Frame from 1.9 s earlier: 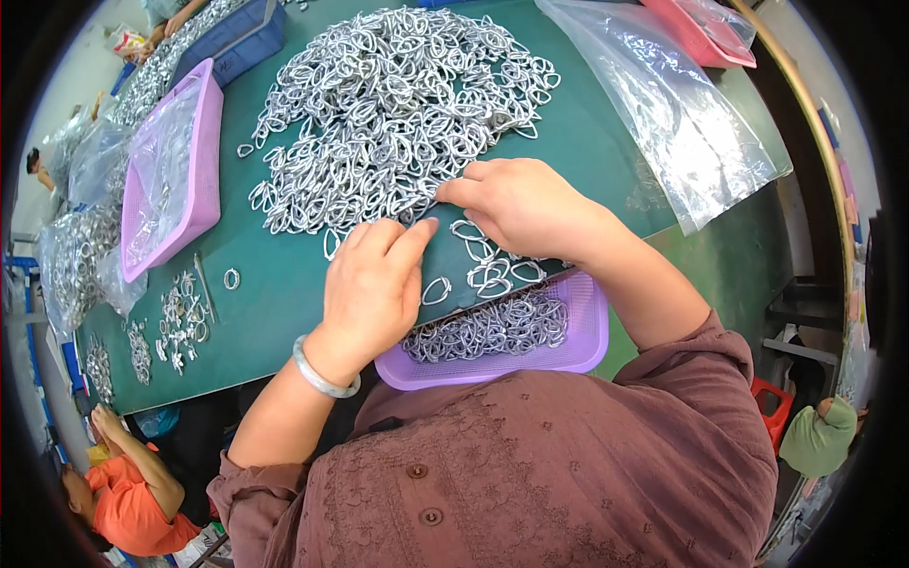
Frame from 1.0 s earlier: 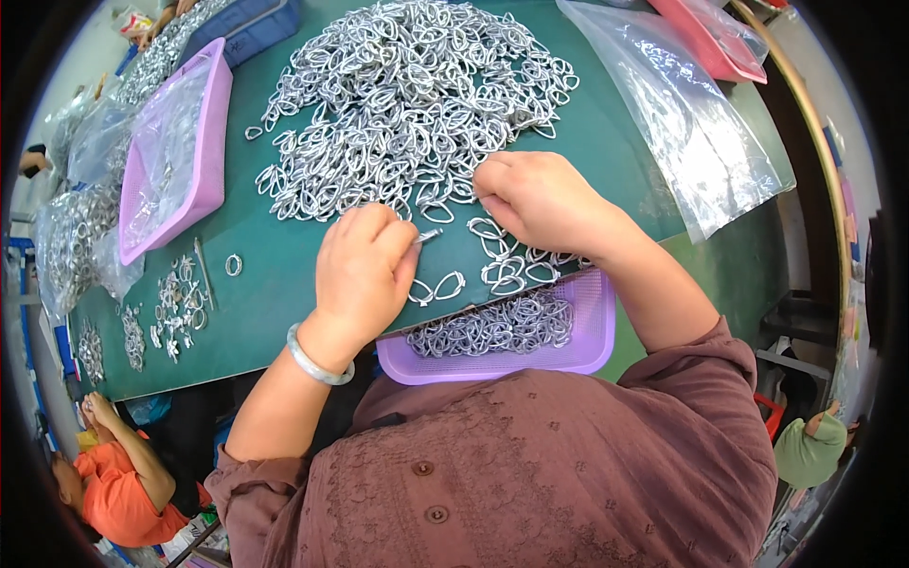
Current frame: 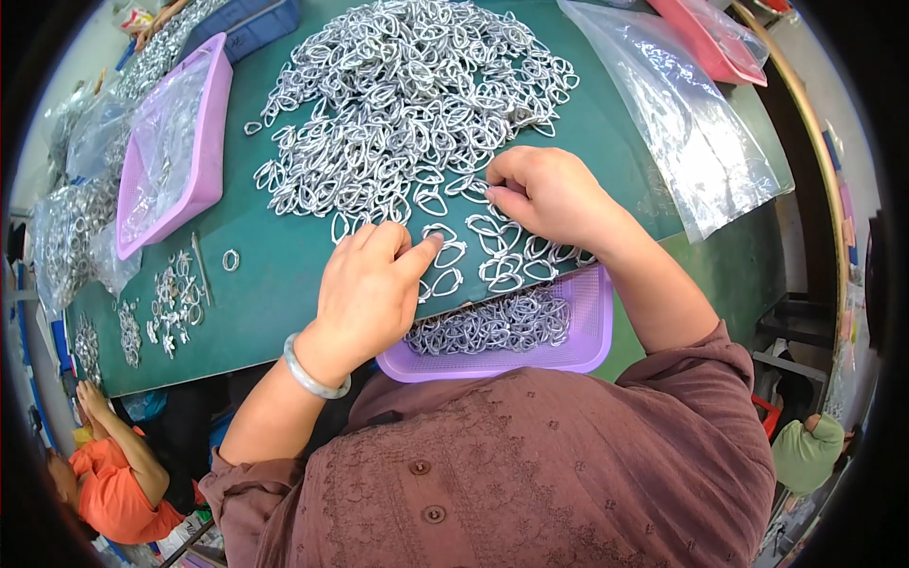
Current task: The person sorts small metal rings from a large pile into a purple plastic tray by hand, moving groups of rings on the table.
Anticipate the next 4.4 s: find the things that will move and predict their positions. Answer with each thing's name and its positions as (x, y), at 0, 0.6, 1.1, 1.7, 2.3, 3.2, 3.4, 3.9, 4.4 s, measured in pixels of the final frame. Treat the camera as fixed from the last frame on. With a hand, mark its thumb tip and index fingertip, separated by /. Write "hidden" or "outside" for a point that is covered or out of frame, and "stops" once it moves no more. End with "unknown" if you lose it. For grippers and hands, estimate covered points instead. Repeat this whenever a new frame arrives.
oval silver metal ring: hidden hidden hidden hidden hidden hidden (415, 234) (420, 227) (400, 246)
oval silver metal ring: hidden hidden hidden hidden hidden (373, 241) (369, 262) (369, 262) hidden
oval silver metal ring: (449, 254) (449, 254) (460, 272) (461, 288) (461, 288) hidden hidden hidden hidden
oval silver metal ring: (439, 234) (439, 233) (450, 252) (455, 267) (455, 267) hidden hidden hidden hidden
left hand: (409, 266)/(436, 240) (408, 268)/(436, 242) (411, 277)/(441, 254) (415, 262)/(442, 240) (396, 266)/(431, 239) (342, 281)/(363, 254) (343, 288)/(361, 267) (365, 280)/(354, 256) (392, 258)/(391, 242)
right hand: (493, 194)/(496, 185) (538, 171)/(540, 165) (533, 195)/(519, 189) (485, 203)/(466, 194) (480, 216)/(464, 199) (436, 235)/(428, 223) (445, 238)/(437, 228) (431, 233)/(433, 216) (413, 253)/(375, 203)

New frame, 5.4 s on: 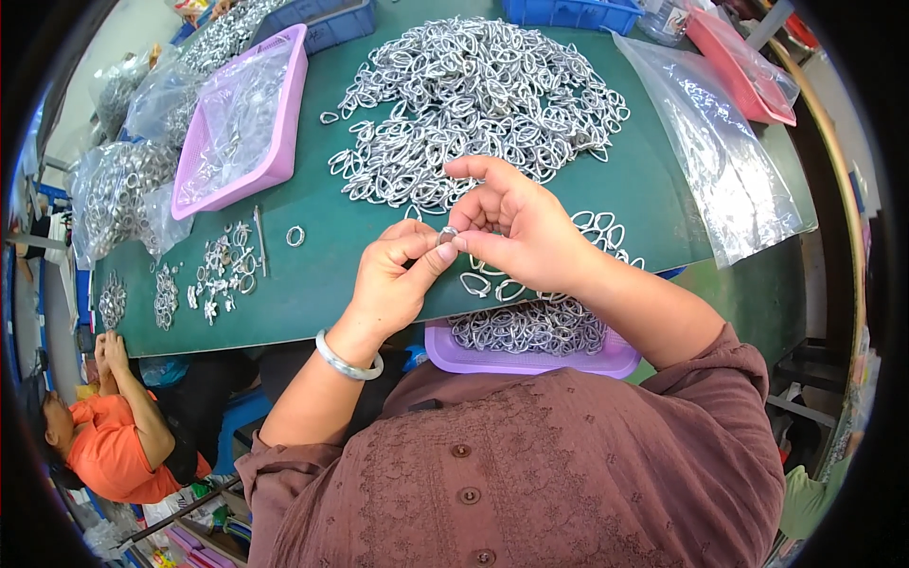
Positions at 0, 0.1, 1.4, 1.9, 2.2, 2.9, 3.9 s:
oval silver metal ring: (447, 236) (448, 234) (432, 221) (441, 230) (444, 233) (450, 238) hidden
left hand: (452, 251)/(456, 243) (452, 252)/(457, 247) (427, 238)/(442, 209) (435, 245)/(453, 225) (437, 244)/(449, 244) (427, 245)/(430, 235) (424, 257)/(419, 243)
right hand: (457, 243)/(442, 171) (457, 239)/(443, 170) (448, 219)/(438, 183) (452, 218)/(443, 217) (458, 224)/(449, 221) (467, 237)/(459, 237) (533, 33)/(535, 40)

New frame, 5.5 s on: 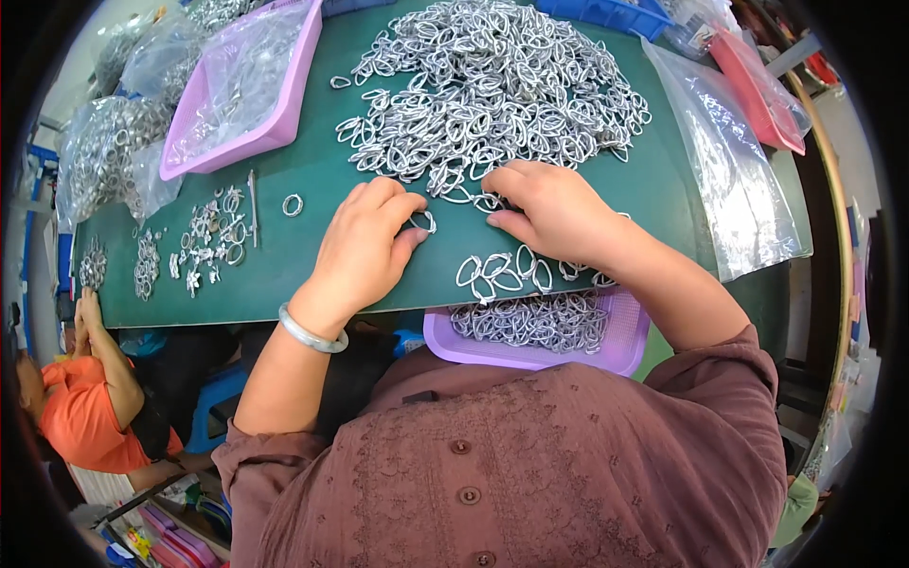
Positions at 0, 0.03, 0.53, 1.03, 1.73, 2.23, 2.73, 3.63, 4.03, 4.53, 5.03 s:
oval silver metal ring: (422, 222) (422, 222) (414, 246) (439, 240) (430, 246) stops
oval silver metal ring: (487, 203) (487, 203) (494, 227) (506, 220) (522, 211) (521, 214) (520, 214) hidden hidden hidden hidden
left hand: (416, 230)/(415, 212) (413, 230)/(414, 213) (398, 256)/(407, 233) (437, 249)/(436, 227) (451, 244)/(444, 222) (448, 244)/(441, 221) (447, 244)/(439, 225) (460, 253)/(445, 240) (461, 236)/(449, 230) (459, 233)/(449, 226) (424, 245)/(411, 228)
right hand: (498, 220)/(501, 200) (498, 217)/(499, 198) (510, 235)/(507, 224) (535, 232)/(525, 214) (541, 219)/(530, 203) (538, 220)/(528, 205) (539, 221)/(528, 204) (558, 225)/(547, 208) (552, 208)/(541, 197) (550, 208)/(539, 197) (548, 200)/(535, 190)

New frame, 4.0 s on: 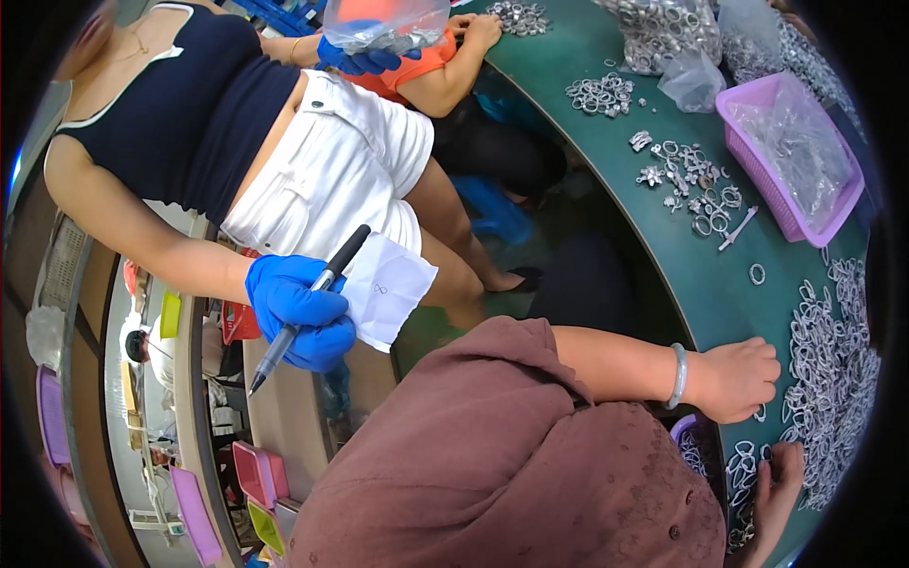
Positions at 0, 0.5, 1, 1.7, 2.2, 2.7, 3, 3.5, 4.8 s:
oval silver metal ring: hidden hidden hidden hidden hidden hidden hidden (761, 442) (772, 461)
left hand: (747, 413)/(751, 402) (749, 410)/(752, 399) (750, 397)/(761, 383) (431, 245)/(483, 226) (469, 236)/(510, 238) (579, 322)/(591, 303) (608, 343)/(630, 315) (729, 391)/(760, 380) (714, 298)/(728, 286)
right hand: (768, 470)/(776, 459) (767, 467)/(775, 457) (771, 462)/(778, 451) (782, 433)/(795, 413) (504, 290)/(461, 246) (720, 322)/(720, 292) unknown

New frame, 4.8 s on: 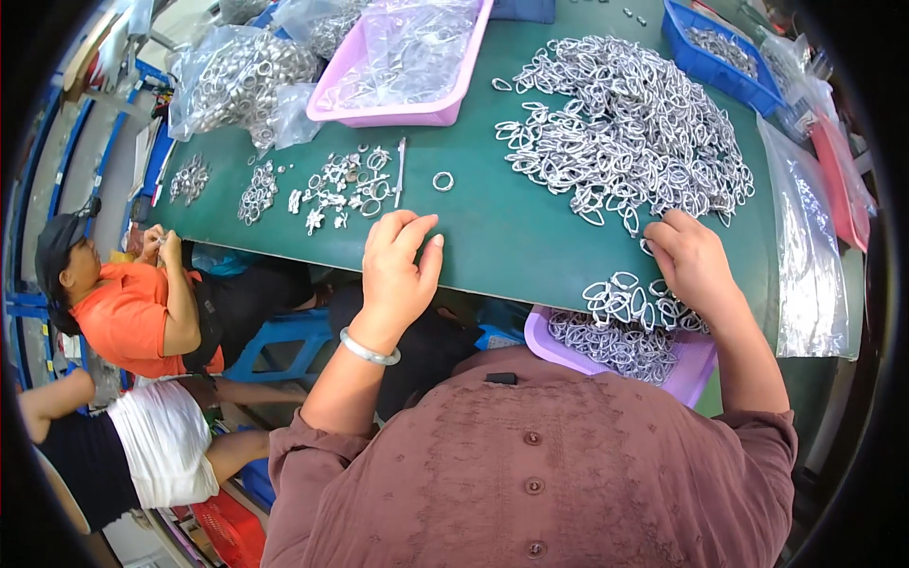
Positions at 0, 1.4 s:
oval silver metal ring: (648, 246) (621, 235)
left hand: (436, 240)/(434, 221) (559, 243)/(564, 228)

